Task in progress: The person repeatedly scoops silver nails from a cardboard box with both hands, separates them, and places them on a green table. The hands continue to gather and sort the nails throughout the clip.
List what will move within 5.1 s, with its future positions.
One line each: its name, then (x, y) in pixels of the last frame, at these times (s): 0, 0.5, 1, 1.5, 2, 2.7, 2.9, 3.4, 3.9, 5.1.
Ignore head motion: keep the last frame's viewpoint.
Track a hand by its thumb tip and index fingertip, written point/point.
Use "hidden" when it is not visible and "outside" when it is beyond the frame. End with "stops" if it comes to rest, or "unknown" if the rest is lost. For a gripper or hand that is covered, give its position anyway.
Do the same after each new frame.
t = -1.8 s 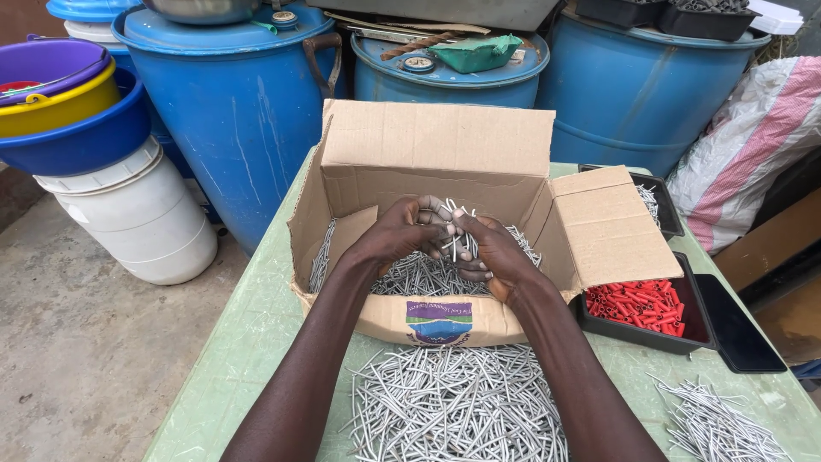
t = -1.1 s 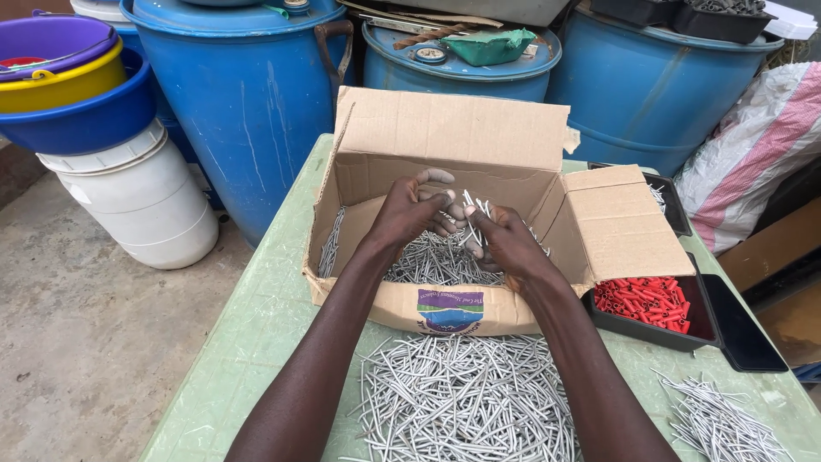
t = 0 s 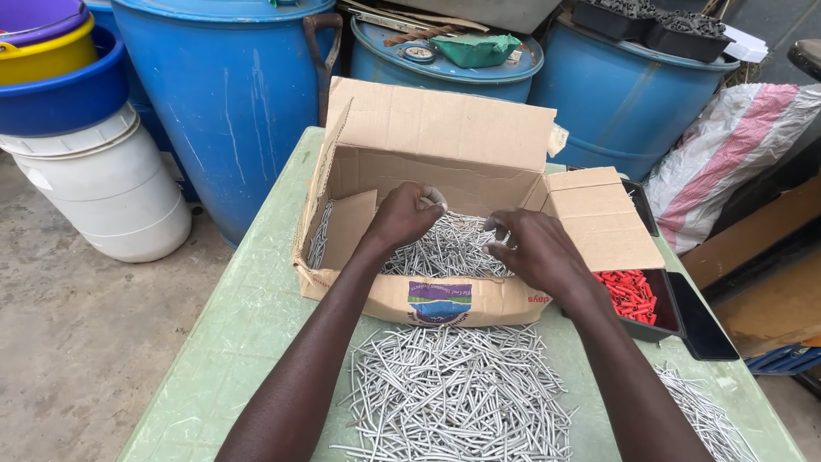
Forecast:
bunch of silver nails: hidden hidden (458, 217) (459, 217) (464, 209) (457, 203) (449, 184) (455, 204) (456, 207) (496, 195)
left hand: (438, 211)/(447, 206) (436, 210)/(444, 205) (442, 216)/(449, 204) (439, 221)/(445, 211) (446, 214)/(457, 202) (441, 210)/(450, 226) (441, 196)/(452, 211) (449, 215)/(462, 229) (463, 221)/(475, 232) (452, 242)/(461, 241)
right hand: (495, 252)/(488, 230) (442, 263)/(443, 240) (464, 225)/(457, 214) (469, 211)/(463, 206) (475, 203)/(468, 198) (487, 195)/(480, 190) (482, 194)/(476, 186) (459, 209)/(447, 200) (454, 209)/(441, 206) (497, 188)/(484, 190)

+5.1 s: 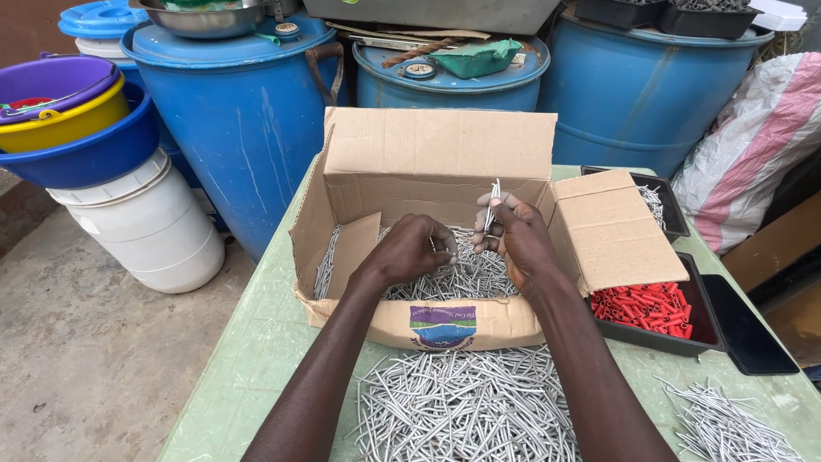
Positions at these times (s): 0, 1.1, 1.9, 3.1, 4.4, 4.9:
bunch of silver nails: (493, 208) (471, 223) (484, 218) (500, 221) (483, 216) (509, 217)
left hand: (449, 261)/(459, 259) (437, 214)/(441, 196) (431, 227)/(437, 223) (428, 253)/(420, 251) (454, 221)/(457, 217) (449, 270)/(455, 267)
right hand: (493, 201)/(480, 204) (462, 218)/(452, 228) (469, 213)/(460, 233) (489, 201)/(471, 210) (464, 204)/(453, 216) (504, 190)/(495, 206)

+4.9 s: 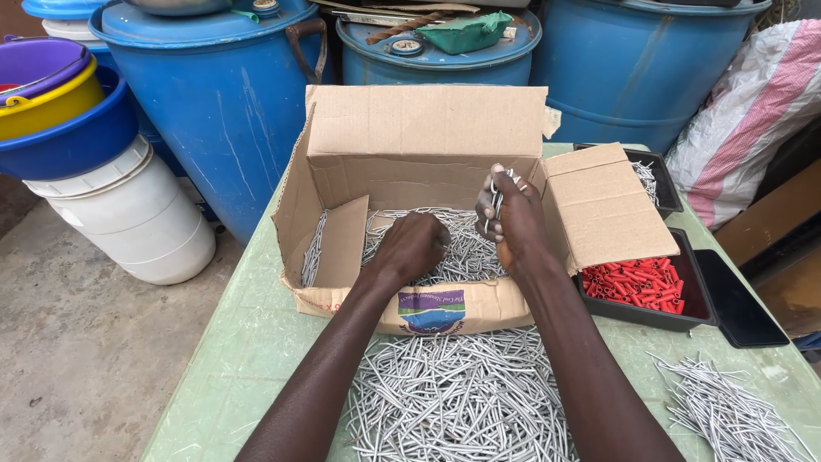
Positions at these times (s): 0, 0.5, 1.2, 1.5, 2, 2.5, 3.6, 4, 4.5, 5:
bunch of silver nails: (500, 196) (511, 205) (500, 198) (467, 200) (496, 205) (497, 203) (466, 201) (475, 192) (458, 358) hidden
single nail: hidden hidden hidden hidden hidden hidden (438, 207) (431, 199) (438, 209) (459, 248)
left hand: (440, 253)/(446, 250) (441, 256)/(449, 251) (429, 206)/(440, 202) (439, 194)/(450, 196) (448, 239)/(456, 224) (452, 266)/(462, 260) (422, 193)/(433, 193) (414, 182)/(427, 186) (429, 183)/(441, 197) (462, 233)/(478, 229)
right hand: (494, 168)/(485, 186) (513, 171)/(507, 184) (497, 172)/(489, 188) (448, 191)/(446, 214) (484, 175)/(482, 192) (487, 175)/(485, 191) (454, 190)/(448, 211) (460, 184)/(455, 205) (450, 402)/(462, 395) (468, 288)/(464, 267)

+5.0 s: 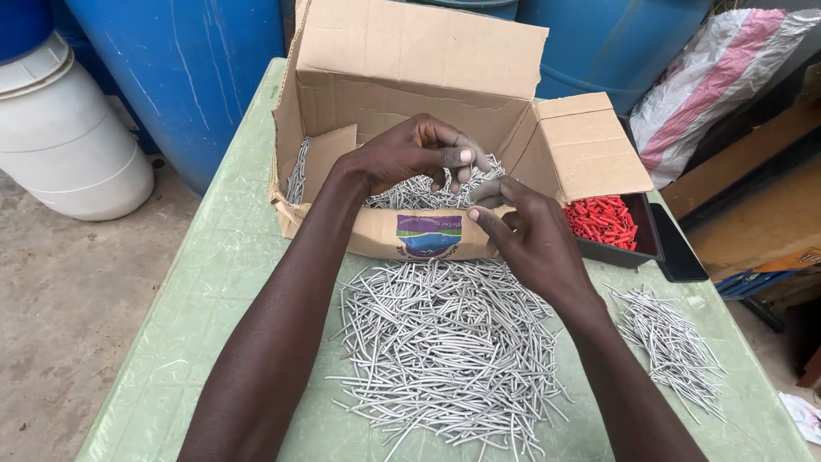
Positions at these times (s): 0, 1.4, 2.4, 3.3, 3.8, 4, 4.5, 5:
bunch of silver nails: hidden hidden hidden (475, 154) (475, 145) (473, 146) (456, 163) (487, 130)
left hand: (476, 158)/(489, 157) (426, 161)/(432, 152) (402, 128)/(407, 121) (438, 173)/(444, 168) (411, 184)/(424, 182) (419, 179)/(429, 181) (442, 150)/(450, 139) (438, 203)/(437, 200)
right hand: (477, 213)/(471, 194) (666, 269)/(666, 237) (432, 180)/(427, 171) (475, 153)/(461, 161) (478, 146)/(462, 161) (475, 151)/(459, 153) (451, 167)/(441, 177) (485, 133)/(477, 152)

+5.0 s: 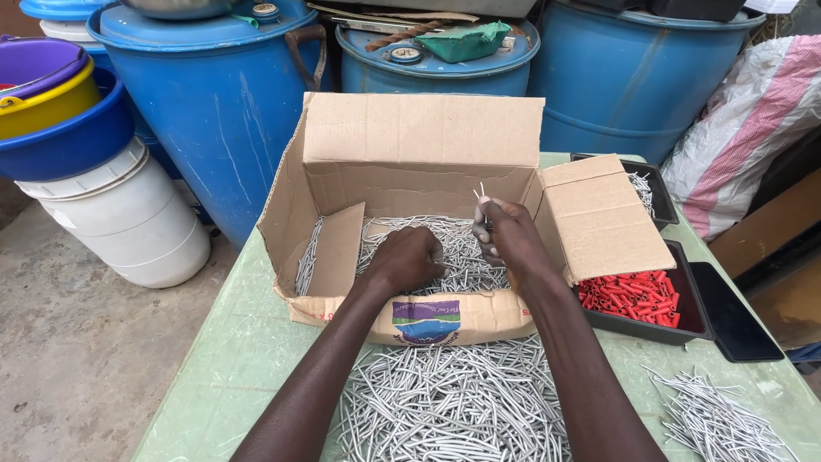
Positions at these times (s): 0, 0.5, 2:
bunch of silver nails: (482, 200) (451, 225) (520, 212)
left hand: (444, 272)/(444, 268) (435, 231)/(441, 236) (444, 239)/(461, 238)
right hand: (480, 203)/(474, 222) (461, 229)/(449, 237) (517, 190)/(505, 199)

